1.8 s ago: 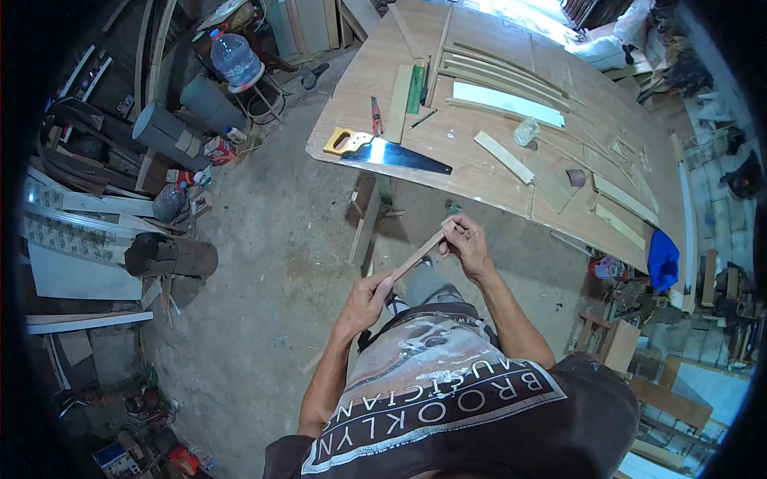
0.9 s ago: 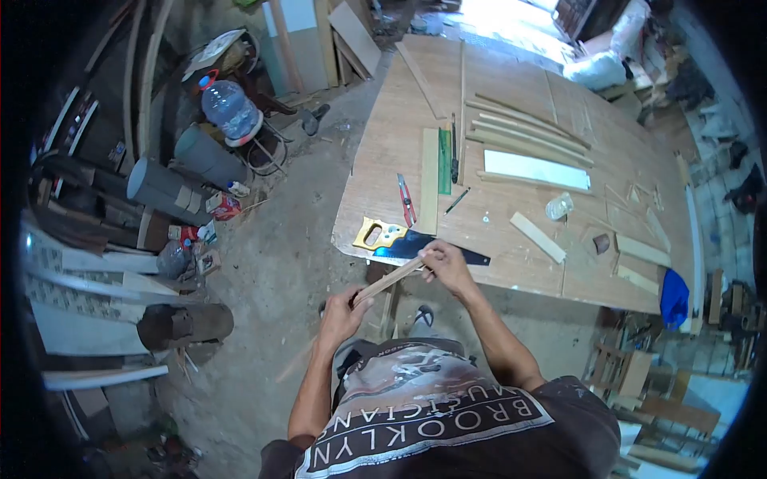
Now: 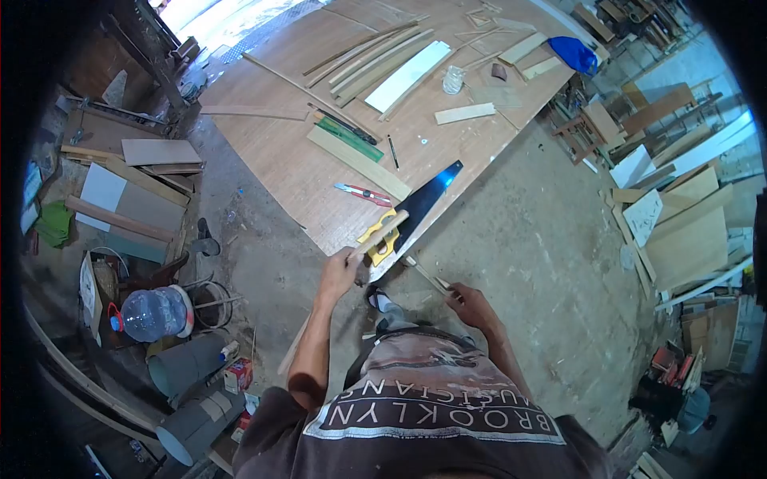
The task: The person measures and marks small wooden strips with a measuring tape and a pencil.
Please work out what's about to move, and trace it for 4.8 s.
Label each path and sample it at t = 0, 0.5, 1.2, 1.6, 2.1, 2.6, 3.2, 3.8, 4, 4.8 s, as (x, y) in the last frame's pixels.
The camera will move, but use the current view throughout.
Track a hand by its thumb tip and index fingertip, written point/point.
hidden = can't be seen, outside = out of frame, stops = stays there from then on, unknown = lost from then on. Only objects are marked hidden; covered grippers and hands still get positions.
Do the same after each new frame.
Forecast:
bunch of thin wooden strips: (342, 269) (338, 254) (330, 212) (339, 212) (339, 212) (335, 211) (339, 175) (326, 212) (331, 212) (368, 214)
red utility knife: (363, 194) (363, 194) (363, 194) (363, 194) (387, 178) (378, 165) stops
dark pencil: (393, 151) (393, 151) (393, 151) (393, 151) (398, 147) (408, 137) stops
left hand: (359, 256)/(356, 254) (380, 246)/(374, 245) (344, 207)/(343, 207) (350, 192)/(360, 179) (372, 175)/(386, 162) (352, 217)/(360, 208) (350, 182)/(362, 176) (343, 229)/(345, 227) (339, 230)/(339, 226) (388, 227)/(394, 221)
right hand: (448, 299)/(450, 289) (497, 312)/(501, 306) (358, 268)/(371, 261) (361, 262)/(378, 253) (372, 251)/(378, 239) (371, 250)/(377, 239) (368, 223)/(378, 222) (369, 246)/(369, 248) (383, 273)/(379, 272) (446, 255)/(443, 257)

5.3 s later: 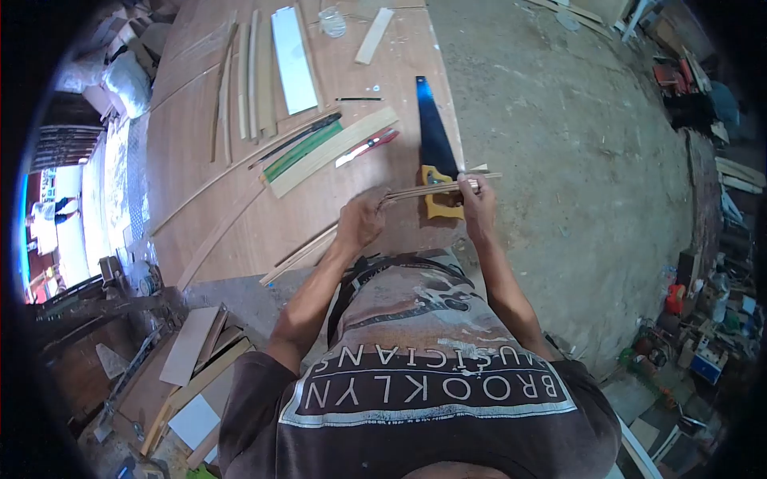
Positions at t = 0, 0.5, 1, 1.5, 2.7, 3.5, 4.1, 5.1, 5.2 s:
bunch of thin wooden strips: (366, 210) (331, 208) (337, 227) stops
medium-length wide pale plank: (332, 151) (332, 151) (337, 149) (313, 151) (393, 155) (395, 158) (371, 177) (417, 78) (411, 74)
left hand: (389, 204)/(387, 191) (339, 209)/(338, 199) (286, 198)/(276, 181) (248, 187)/(266, 198) (311, 188)/(311, 182) (308, 173)/(310, 163) (332, 157)/(336, 155) (371, 62)/(355, 54) (365, 68)/(348, 61)
right hand: (462, 178)/(459, 181) (409, 192)/(407, 188) (431, 201)/(432, 196) (412, 181)/(413, 176) (482, 145)/(483, 146) (480, 168)/(477, 164) (410, 221)/(411, 213) (411, 113)/(427, 103) (404, 110)/(422, 99)

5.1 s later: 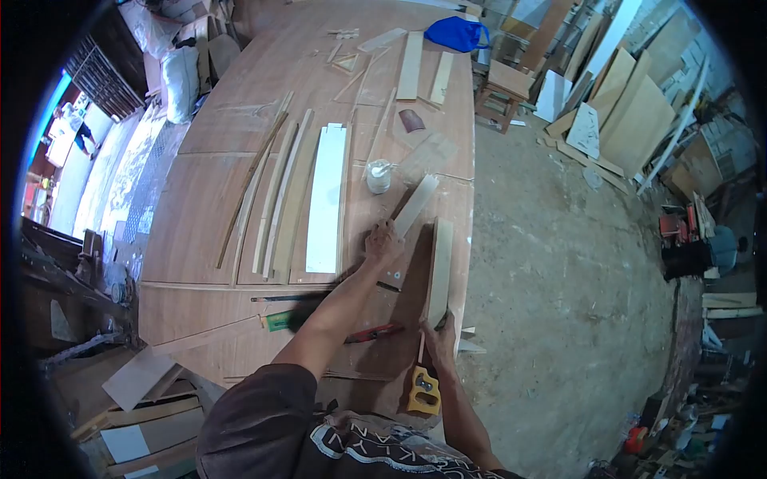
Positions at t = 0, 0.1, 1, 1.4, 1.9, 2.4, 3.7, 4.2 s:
medium-length wide pale plank: (440, 273) (436, 265) (427, 260) (426, 264) (428, 264) (424, 266) (425, 277) (422, 268)
long brownish wooden slat: (284, 192) (284, 192) (284, 192) (284, 192) (287, 180) (247, 199) (249, 206) (249, 206)
wide tan wooden slat: (295, 204) (295, 204) (295, 204) (295, 204) (295, 204) (295, 204) (292, 211) (276, 199)
short pale wooden piece: (413, 208) (404, 213) (391, 230) stops
pencil: (421, 347) (416, 339) (399, 331) (398, 332) (398, 332) (395, 334) hidden hidden
left hand: (402, 241)/(389, 222) (395, 248)/(380, 230) (264, 239)/(257, 235) (248, 239)/(249, 240) (274, 246)/(269, 241) (248, 247)/(252, 251) (293, 261)/(277, 242) (314, 257)/(300, 245)
right hand: (423, 321)/(441, 309) (417, 314)/(437, 302) (400, 315)/(430, 298) (403, 322)/(426, 300) (407, 326)/(422, 304) (405, 333)/(421, 313) (407, 351)/(420, 338) (346, 275)/(352, 257)

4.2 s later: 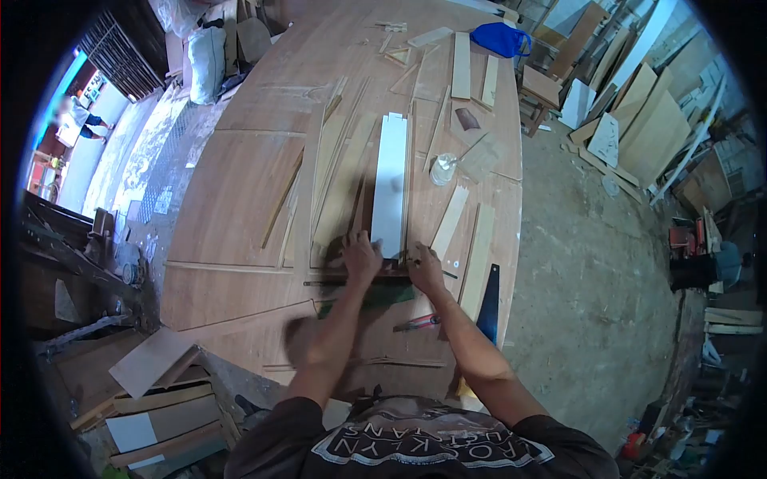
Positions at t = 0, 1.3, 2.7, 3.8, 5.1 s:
white board: (388, 186) (389, 184) (361, 176) (359, 185) (359, 185)
long brownish wooden slat: (307, 186) (307, 186) (307, 186) (308, 188) (465, 342)
left hand: (378, 243)/(362, 230) (413, 233)/(406, 236) (356, 236)/(343, 214) (314, 251)/(312, 253) (390, 399)/(383, 385)
right hand: (410, 261)/(416, 245) (414, 255)/(416, 231) (421, 259)/(425, 240) (437, 288)/(436, 275) (453, 353)/(455, 348)

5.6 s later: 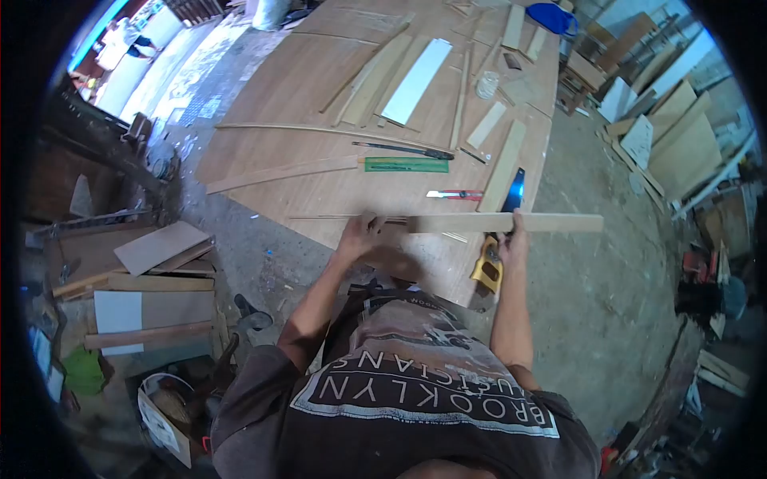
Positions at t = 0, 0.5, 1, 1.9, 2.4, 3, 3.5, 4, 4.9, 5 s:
long brownish wooden slat: (506, 223) (477, 229) (418, 211) (411, 203) (406, 199) (402, 217) (415, 220) (433, 239) hidden hidden
long pale yellow plank: (375, 79) (375, 79) (375, 79) (387, 84) (374, 84) (373, 93) (413, 140) (474, 252) (454, 242) (454, 242)
left hand: (381, 224)/(377, 223) (295, 183)/(298, 172) (303, 153)/(311, 143) (360, 120)/(352, 105) (350, 98)/(354, 106) (328, 132)/(332, 132) (337, 198)/(340, 196) (384, 241)/(403, 226) (374, 221)/(391, 201) (373, 219)/(389, 199)
right hand: (517, 209)/(516, 211) (499, 226)/(499, 224) (437, 211)/(436, 214) (418, 203)/(421, 206) (414, 200)/(417, 204) (406, 218)/(404, 220) (400, 222)/(395, 231) (483, 244)/(481, 239) (532, 287)/(529, 283) (529, 283)/(526, 279)

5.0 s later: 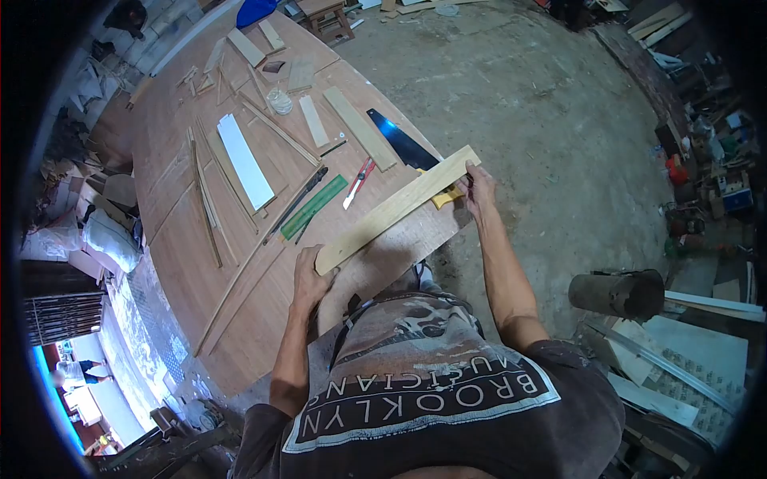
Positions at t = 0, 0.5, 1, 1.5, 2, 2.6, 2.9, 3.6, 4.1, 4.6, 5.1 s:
long pale yellow plank: (398, 207) (388, 212) (386, 215) (390, 214) (384, 226) (347, 255) (338, 252) (340, 249) (348, 264) (352, 274) (355, 270)
left hand: (336, 271)/(326, 248) (322, 267)/(307, 244) (310, 251)/(307, 248) (311, 247)/(305, 242) (308, 255)/(304, 251) (305, 316)/(282, 299) (296, 313)/(278, 296) (299, 311)/(283, 300) (309, 318)/(306, 322) (311, 324)/(300, 322) (304, 317)/(290, 317)
right hand: (468, 162)/(464, 163) (461, 168)/(464, 165) (466, 179)/(470, 175) (470, 182)/(477, 177) (466, 194)/(473, 183) (403, 208)/(406, 196) (392, 203)/(396, 191) (396, 193)/(402, 183) (405, 186)/(414, 191) (406, 205)/(412, 201) (413, 223)/(421, 214)

